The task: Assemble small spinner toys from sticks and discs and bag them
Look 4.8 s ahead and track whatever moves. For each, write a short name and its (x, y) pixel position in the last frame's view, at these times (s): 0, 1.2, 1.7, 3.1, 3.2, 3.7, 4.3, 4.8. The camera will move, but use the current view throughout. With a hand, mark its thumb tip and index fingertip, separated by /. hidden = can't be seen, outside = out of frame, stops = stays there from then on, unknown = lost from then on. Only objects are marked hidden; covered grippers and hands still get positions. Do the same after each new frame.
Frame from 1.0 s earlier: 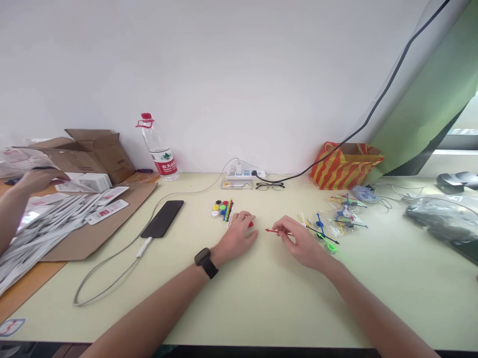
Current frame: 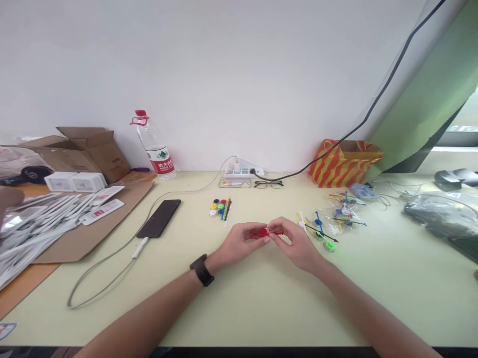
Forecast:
left hand: (271, 241)/(276, 231) (267, 236)/(270, 235) (265, 234)/(268, 228) (266, 234)/(266, 232) (266, 234)/(266, 232) (265, 231)/(264, 230) (265, 230)/(265, 229) (267, 234)/(268, 230)
right hand: (273, 236)/(269, 232) (274, 234)/(271, 233) (278, 227)/(276, 220) (271, 234)/(273, 229) (271, 233)/(273, 229) (279, 230)/(283, 208) (273, 230)/(275, 227) (271, 234)/(272, 230)

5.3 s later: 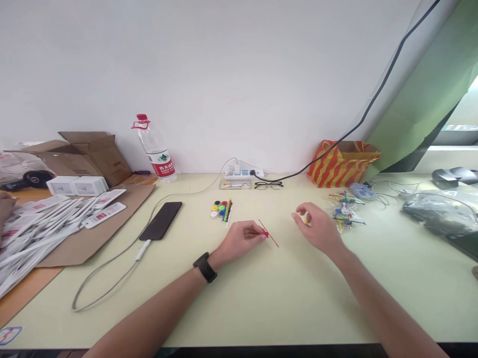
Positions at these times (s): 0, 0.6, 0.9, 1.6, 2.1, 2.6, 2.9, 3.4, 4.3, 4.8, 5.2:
red spinner arrow: (267, 234) (266, 229) (260, 232) stops
blue spinner: (301, 222) (286, 223) (271, 224) stops
white spinner: (291, 228) (280, 232) (265, 241) stops
black spinner: (307, 232) (295, 230) (277, 231) stops
green spinner: (330, 246) (330, 247) (330, 248) (285, 235) stops
yellow spinner: (305, 218) (280, 225) (270, 239) stops
clear plastic bag: hidden hidden hidden hidden (310, 192) (320, 190) (275, 201) (267, 191) (251, 185) (267, 197) (267, 180)
left hand: (268, 238)/(267, 239) (265, 238)/(269, 227) (270, 244)/(273, 225) (266, 238)/(272, 223) (260, 226)/(265, 214) (271, 188)/(274, 173) (280, 186)/(278, 185) (262, 181)/(260, 181) (242, 175)/(240, 171) (242, 169)/(240, 175) (243, 175)/(242, 183)
right hand: (296, 214)/(299, 216) (288, 229)/(285, 223) (317, 233)/(319, 225) (291, 225)/(285, 215) (295, 195)/(297, 192) (318, 176)/(315, 171) (278, 189)/(273, 179) (275, 180)/(276, 184) (258, 188)/(261, 188) (272, 185)/(274, 192) (285, 169)/(284, 175)

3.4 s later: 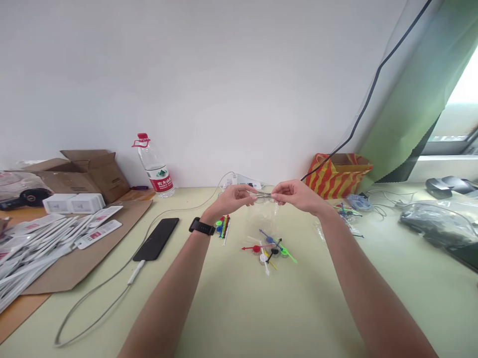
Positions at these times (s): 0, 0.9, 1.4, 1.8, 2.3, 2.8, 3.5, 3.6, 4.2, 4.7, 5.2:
clear plastic bag: (264, 207) (248, 202) (264, 213) (263, 196) (263, 199) (262, 198) (272, 227) (271, 227) (274, 197) (270, 190) (265, 213)
left hand: (258, 197)/(257, 197) (239, 191)/(237, 188) (239, 186)/(238, 191) (240, 192)/(239, 199) (243, 198)/(243, 200) (240, 189)/(238, 197) (278, 220)/(289, 218) (277, 219)/(281, 223) (256, 181)/(253, 183) (261, 196)/(262, 189) (264, 269)/(293, 223)
right hand: (271, 197)/(273, 200) (254, 205)/(258, 205) (269, 201)/(271, 208) (280, 186)/(280, 190) (282, 179)/(282, 190) (282, 176)/(286, 190) (271, 199)/(285, 208) (268, 199)/(281, 210) (296, 192)/(254, 190) (302, 203)/(264, 195) (285, 237)/(258, 212)

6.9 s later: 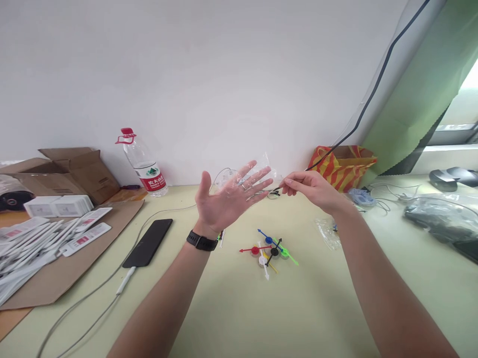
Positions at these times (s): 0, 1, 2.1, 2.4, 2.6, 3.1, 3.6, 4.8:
clear plastic bag: (259, 181) (259, 184) (258, 186) (254, 190) (254, 190) (266, 234) (260, 219) (248, 179)
left hand: (207, 166)/(260, 161) (233, 168)/(264, 176) (231, 170)/(263, 179) (223, 166)/(256, 173) (223, 165)/(256, 172) (262, 239)/(285, 245) (267, 237)/(286, 232) (252, 181)/(232, 164)
right hand: (286, 182)/(282, 191) (287, 172)/(282, 169) (287, 173)/(286, 177) (280, 203)/(279, 201) (279, 206)/(280, 207) (276, 210)/(258, 200) (285, 261)/(241, 206) (259, 203)/(262, 172)

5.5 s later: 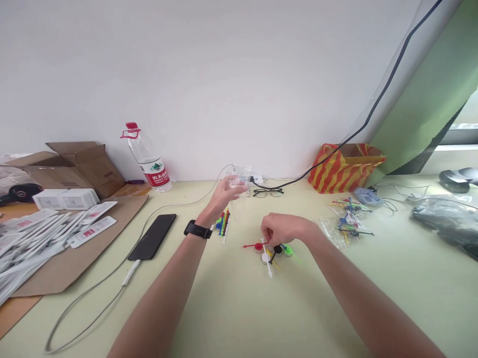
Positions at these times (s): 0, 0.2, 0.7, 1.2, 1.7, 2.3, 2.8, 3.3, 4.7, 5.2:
red spinner arrow: (258, 246) (259, 243) (292, 187) (273, 202) (256, 211) (235, 222) (236, 226) (246, 228) hidden (265, 218)
red disc: (258, 246) (259, 243) (292, 188) (273, 203) hidden hidden hidden (247, 228) hidden hidden
blue spinner: (273, 237) (273, 237) (273, 237) (273, 237) (273, 237) (272, 235) (288, 185) (277, 198) hidden (259, 213)
clear plastic bag: (239, 185) (241, 182) (254, 201) (261, 209) (247, 217) (241, 214) (243, 217) (251, 219) (258, 218) (266, 216)
left hand: (246, 187)/(241, 178) (250, 192)/(245, 177) (262, 214)/(262, 184) (274, 221)/(275, 194) (266, 215)/(267, 198) (259, 207)/(259, 193) (263, 214)/(263, 196) (266, 220)/(273, 201) unknown
right hand: (273, 250)/(272, 246) (274, 238)/(272, 240) (302, 184)/(299, 185) (283, 195)/(281, 194) (282, 204)/(286, 208) (283, 243)/(282, 239) (296, 187)/(293, 189) (287, 194)/(285, 192) (264, 199)/(271, 204) (275, 186)/(276, 185)

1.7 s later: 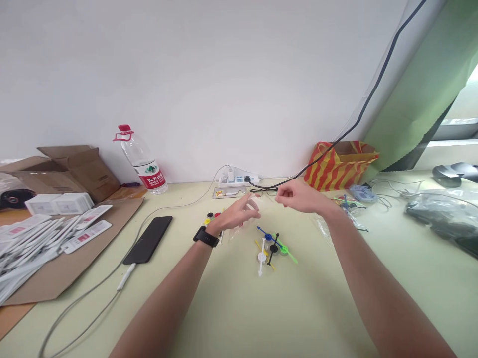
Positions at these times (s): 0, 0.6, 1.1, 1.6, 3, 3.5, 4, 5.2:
red spinner arrow: (250, 211) (229, 223) (230, 226) (240, 228) hidden (259, 218) hidden (258, 231)
blue spinner: (268, 237) (268, 235) (283, 184) (272, 197) hidden (254, 213) (246, 210) (256, 217)
white spinner: (262, 257) (262, 257) (262, 257) (262, 257) (262, 257) (262, 257) (261, 257) (268, 190)
clear plastic bag: (242, 217) (237, 215) (238, 217) (246, 219) (253, 218) (261, 215) (255, 210) (265, 219)
left hand: (261, 215)/(262, 198) (254, 207)/(254, 193) (258, 214)/(258, 196) (261, 220)/(268, 200) unknown
right hand: (277, 203)/(281, 207) (279, 242)/(277, 238) (290, 186)/(288, 188) (281, 193)/(279, 191) (258, 199)/(266, 203) (269, 185)/(271, 184) (270, 261)/(261, 259) (271, 180)/(268, 176)

